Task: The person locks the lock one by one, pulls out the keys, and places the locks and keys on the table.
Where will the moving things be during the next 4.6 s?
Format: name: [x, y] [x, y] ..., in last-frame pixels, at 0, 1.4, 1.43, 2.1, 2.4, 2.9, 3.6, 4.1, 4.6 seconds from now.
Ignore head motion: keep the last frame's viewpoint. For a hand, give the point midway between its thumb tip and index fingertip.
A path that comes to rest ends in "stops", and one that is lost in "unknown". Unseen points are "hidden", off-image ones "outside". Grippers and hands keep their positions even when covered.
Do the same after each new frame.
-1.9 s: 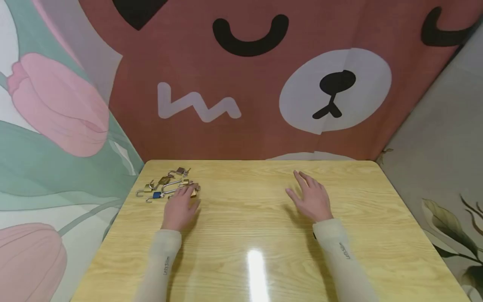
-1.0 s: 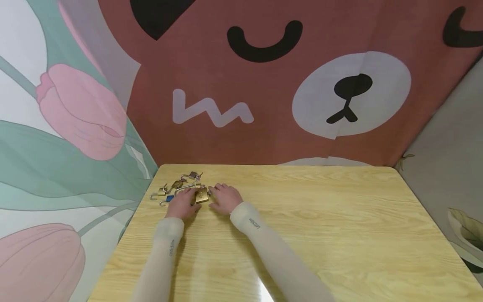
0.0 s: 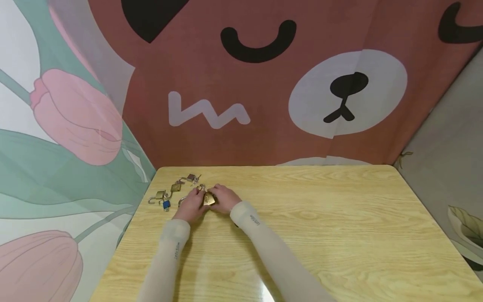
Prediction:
large brass padlock: [209, 199] [276, 198] [278, 198] [281, 201] [281, 200] [282, 201] [280, 203] stops
left hand: [209, 199] [260, 197] stops
right hand: [209, 198] [279, 200] [281, 200] [285, 205] [286, 204] [287, 204] [285, 205] [278, 204] [274, 205]

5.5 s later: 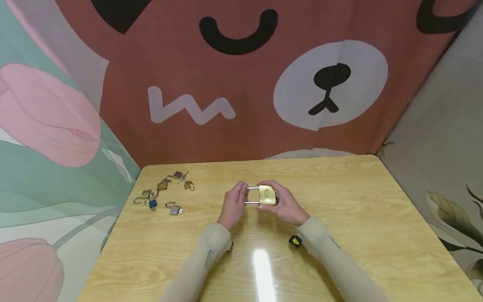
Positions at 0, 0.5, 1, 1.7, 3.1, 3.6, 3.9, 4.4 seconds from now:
large brass padlock: [264, 195] [268, 194] [267, 196] [264, 203] [259, 208] stops
large silver key: [277, 196] [280, 195] [281, 196] hidden [281, 201] [278, 213] [277, 215] hidden
left hand: [250, 190] [253, 190] [264, 199] [267, 205] [258, 209] stops
right hand: [259, 197] [263, 196] [263, 198] [262, 190] [283, 201] [281, 214] [280, 213] [263, 211]

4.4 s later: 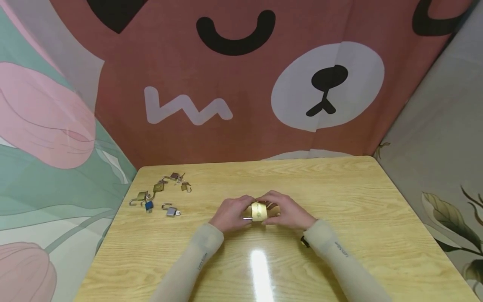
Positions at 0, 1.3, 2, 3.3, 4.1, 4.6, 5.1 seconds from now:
large brass padlock: [257, 212] [259, 215] [260, 217] [255, 216] [256, 206] [256, 199] [256, 199]
small silver padlock: [171, 211] [171, 211] [171, 211] [171, 211] [172, 212] [178, 214] [188, 218]
small silver key: [178, 213] [178, 213] [178, 213] [178, 213] [178, 212] [185, 213] [196, 217]
left hand: [257, 212] [250, 215] [250, 214] [257, 214] [171, 203] [175, 210] [186, 213]
right hand: [261, 212] [260, 217] [262, 220] [267, 221] [226, 206] [209, 207] [211, 209]

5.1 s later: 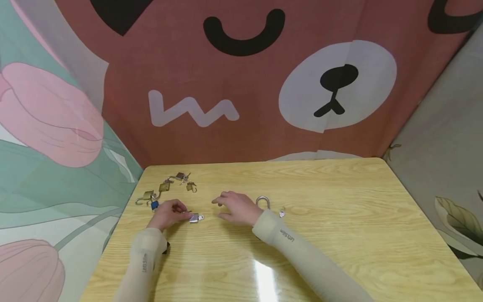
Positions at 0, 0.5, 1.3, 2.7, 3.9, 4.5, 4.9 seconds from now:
small silver padlock: [193, 218] [195, 218] [209, 207] [262, 203] stops
small silver key: [202, 217] [203, 219] [218, 207] [271, 204] hidden hidden hidden
left hand: [191, 214] [190, 212] [203, 204] [253, 199] [261, 203] [266, 206] [267, 205]
right hand: [217, 210] [219, 212] [223, 209] [260, 206] [264, 205] [262, 200] [265, 200]

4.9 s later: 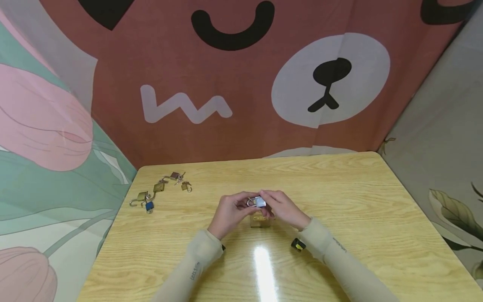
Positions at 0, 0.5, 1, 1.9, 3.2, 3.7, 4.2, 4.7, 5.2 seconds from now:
small silver padlock: [258, 202] [257, 202] [253, 198] stops
small silver key: hidden hidden [261, 196] [260, 196] [261, 197] [264, 197] [268, 188] [272, 186] [278, 190]
left hand: [262, 204] [262, 204] [257, 200] stops
right hand: [259, 199] [258, 198] [266, 200] [263, 202] [265, 201] [269, 200] [272, 190] [276, 187] [281, 190]

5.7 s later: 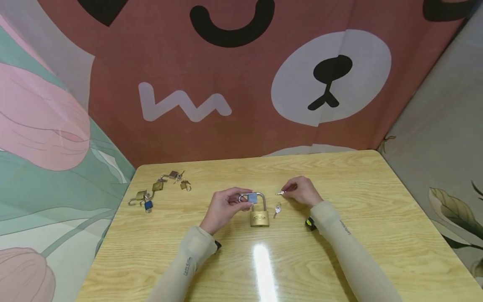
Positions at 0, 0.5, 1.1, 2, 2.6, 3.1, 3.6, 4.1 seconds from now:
small silver padlock: [251, 197] [252, 198] [253, 197] [262, 199] [273, 189] [271, 196] [272, 198] [271, 200]
left hand: [254, 199] [255, 200] [256, 198] [264, 194] [272, 199] [272, 205] stops
right hand: [286, 193] [287, 193] [258, 198] [260, 197] [272, 190] [270, 198] [271, 199] [271, 195]

